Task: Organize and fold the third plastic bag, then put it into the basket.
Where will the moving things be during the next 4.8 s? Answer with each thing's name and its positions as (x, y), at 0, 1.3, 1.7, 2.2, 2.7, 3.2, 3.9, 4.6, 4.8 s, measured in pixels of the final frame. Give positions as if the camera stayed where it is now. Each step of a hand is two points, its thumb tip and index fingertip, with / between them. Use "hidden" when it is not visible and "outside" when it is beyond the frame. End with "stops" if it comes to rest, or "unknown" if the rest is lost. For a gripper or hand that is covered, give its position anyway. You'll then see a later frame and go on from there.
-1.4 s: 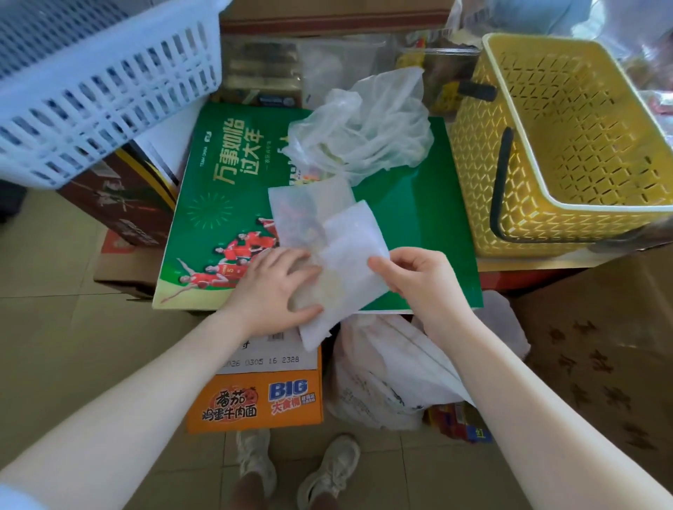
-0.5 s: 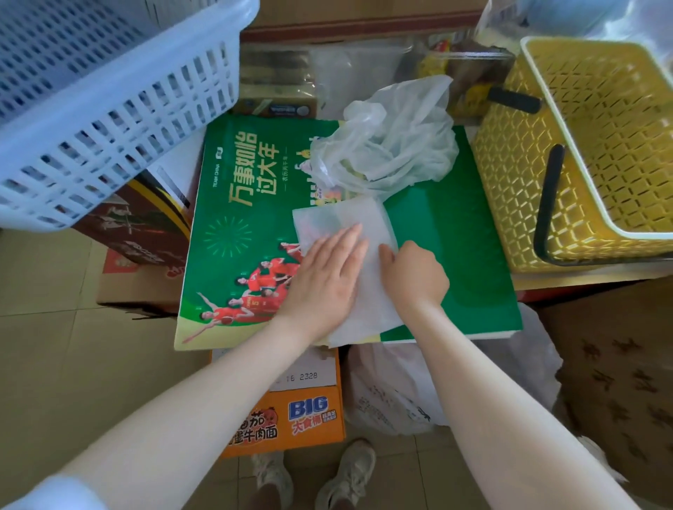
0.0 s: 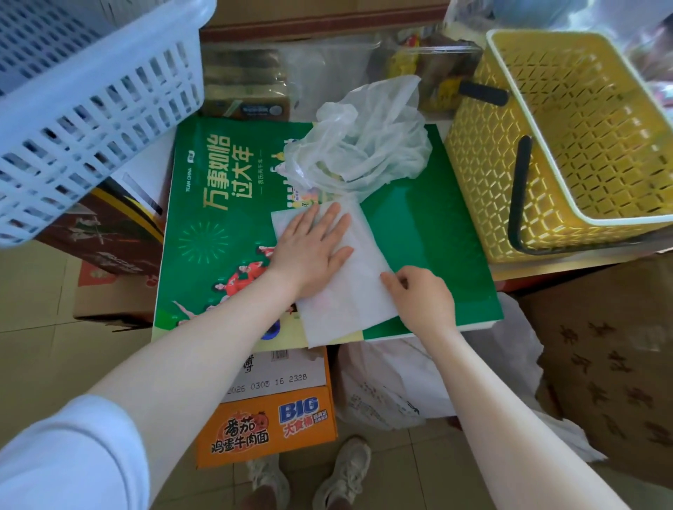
folded white plastic bag: (336, 273) (327, 266) (334, 268) (352, 298) (350, 281) (349, 278) (335, 275) (412, 212) (632, 96)
left hand: (348, 244)/(347, 211) (341, 330)/(309, 253) (339, 324)/(315, 254) (323, 342)/(323, 339) (309, 275)/(303, 282) (331, 302)/(322, 250) (318, 301)/(307, 235) (360, 213)/(353, 183) (383, 183)/(385, 156)
right hand: (385, 270)/(397, 292) (365, 285)/(361, 269) (396, 320)/(381, 297) (386, 338)/(378, 329) (391, 267)/(394, 286) (395, 256)/(411, 261) (367, 264)/(379, 233) (434, 216)/(451, 232) (637, 106)/(640, 104)

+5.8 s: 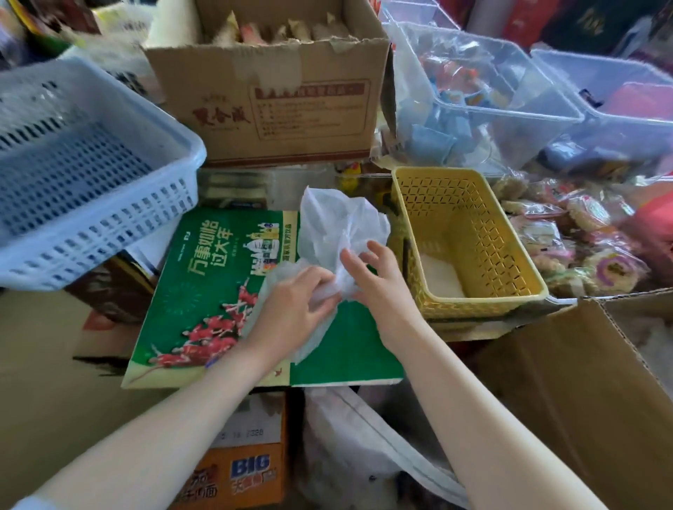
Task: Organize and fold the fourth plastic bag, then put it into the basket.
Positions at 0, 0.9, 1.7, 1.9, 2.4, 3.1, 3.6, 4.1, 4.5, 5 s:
translucent plastic bag with handles: (328, 258) (187, 412) (168, 354) (188, 364) (211, 382) (158, 425) (190, 416) (149, 437) (191, 380) (108, 407)
left hand: (342, 294)/(335, 288) (175, 330)/(145, 344) (93, 342)/(111, 330) (127, 346)/(171, 314) (99, 375)/(112, 364) (133, 341)/(147, 345) (96, 337)/(101, 346) (145, 346)/(148, 354) (99, 299)/(118, 307) (71, 328)/(102, 334)
right hand: (337, 253)/(361, 240) (255, 336)/(263, 325) (218, 288)/(193, 300) (228, 298)/(210, 310) (306, 318)/(286, 321) (143, 332)/(159, 317) (245, 374)/(248, 394) (180, 369)/(222, 332) (343, 407)/(338, 391) (91, 381)/(132, 355)

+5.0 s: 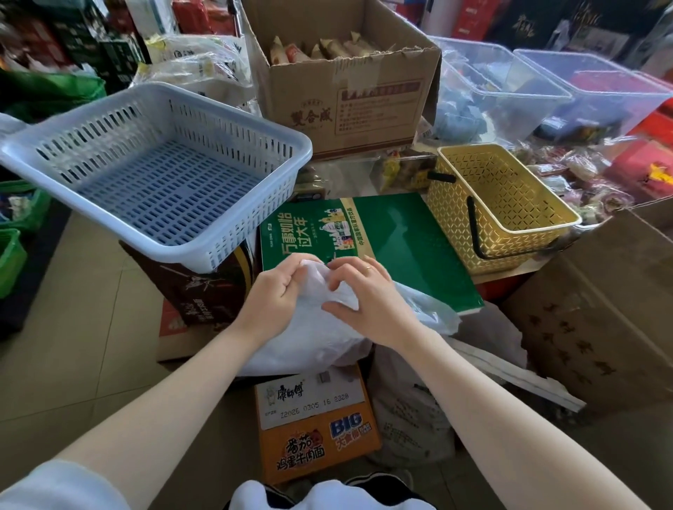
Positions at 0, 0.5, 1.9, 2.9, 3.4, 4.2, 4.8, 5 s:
translucent plastic bag with handles: (321, 331) (333, 345) (450, 370) (448, 197) (379, 292) (352, 324) (369, 320) (369, 317)
left hand: (312, 263)/(327, 267) (268, 279)/(287, 280) (440, 347)/(421, 345) (377, 164)/(353, 138) (304, 344)/(312, 341) (272, 340)/(273, 346) (360, 272)/(370, 250) (365, 259)/(358, 256)
right hand: (321, 305)/(332, 289) (388, 320)/(406, 339) (489, 314)/(480, 285) (502, 150)/(496, 139) (406, 343)/(395, 327) (320, 287)/(319, 264) (406, 276)/(407, 272) (406, 263)/(408, 263)

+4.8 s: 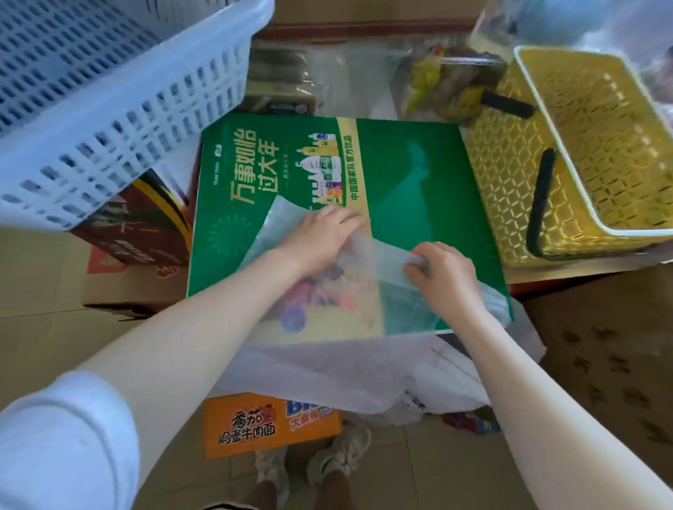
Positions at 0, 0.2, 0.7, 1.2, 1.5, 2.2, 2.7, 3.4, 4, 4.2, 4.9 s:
translucent plastic bag with handles: (342, 315) (343, 313) (323, 315) (328, 301) (310, 297) (328, 262) (342, 260) (333, 242) (329, 247) (335, 244) (329, 239)
left hand: (342, 242)/(363, 211) (353, 224)/(344, 218) (336, 233)/(325, 219) (328, 224)/(315, 218) (312, 215)/(289, 218) (322, 200)/(320, 173) (315, 207)/(295, 169) (312, 316)/(311, 300) (282, 301)/(290, 298) (262, 317)/(273, 290) (332, 332)/(338, 288)
right hand: (408, 262)/(411, 254) (412, 242)/(415, 242) (389, 230)/(398, 237) (446, 206)/(452, 215) (438, 227)/(454, 237) (319, 192)/(326, 162) (414, 208)/(457, 190) (393, 289)/(400, 299) (373, 302)/(376, 295) (407, 300)/(391, 291) (382, 326)/(387, 303)

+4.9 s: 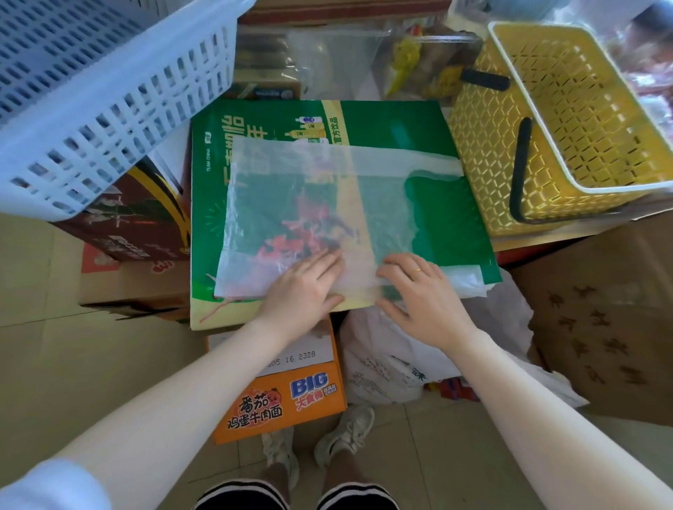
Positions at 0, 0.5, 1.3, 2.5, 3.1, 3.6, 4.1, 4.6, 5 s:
translucent plastic bag with handles: (324, 219) (330, 203) (334, 204) (339, 203) (335, 201) (340, 209) (334, 212) (323, 241) (307, 275)
left hand: (333, 307)/(336, 265) (328, 272)/(332, 273) (311, 264)/(287, 235) (423, 251)/(405, 255) (380, 260)/(381, 259) (357, 286)/(351, 281) (308, 284)/(290, 233) (231, 350)/(268, 298) (252, 314)/(248, 308)
right hand: (381, 296)/(384, 276) (425, 270)/(419, 273) (405, 270)/(416, 243) (462, 263)/(462, 261) (442, 261)/(432, 266) (428, 283)/(429, 277) (407, 275)/(410, 250) (349, 337)/(336, 290) (352, 282)/(370, 283)

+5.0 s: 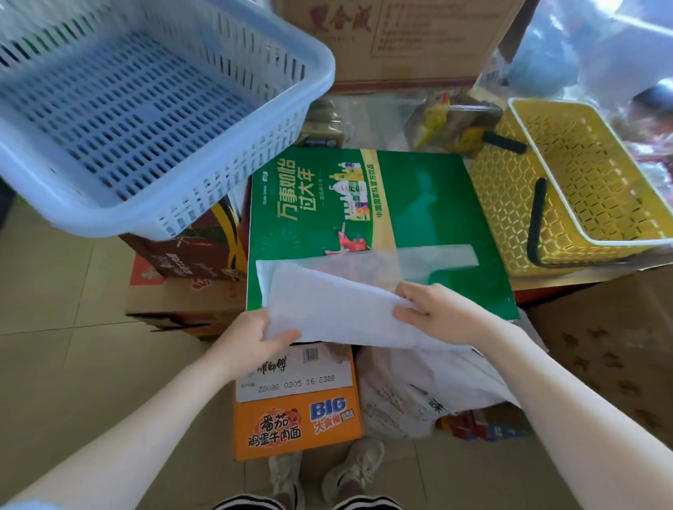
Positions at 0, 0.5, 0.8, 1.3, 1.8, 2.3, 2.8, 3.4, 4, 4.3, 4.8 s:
translucent plastic bag with handles: (352, 300) (342, 281) (330, 281) (347, 281) (352, 280) (351, 279) (362, 278) (349, 280) (355, 280) (359, 281) (420, 278)
left hand: (303, 330)/(299, 324) (276, 264)/(264, 300) (269, 295)/(263, 267) (334, 283)/(317, 247) (350, 305)/(315, 236) (403, 301)/(384, 251) (405, 311)/(376, 245) (327, 282)/(311, 244) (347, 284)/(313, 242) (396, 290)/(376, 266) (448, 314)/(442, 267)
right hand: (390, 308)/(407, 310) (349, 256)/(353, 251) (342, 251)/(351, 251) (365, 246)/(369, 252) (382, 247)/(393, 252) (427, 256)/(437, 256) (409, 274)/(404, 256) (352, 280)/(360, 246) (434, 262)/(447, 245) (447, 263)/(459, 252) (494, 317)/(497, 314)

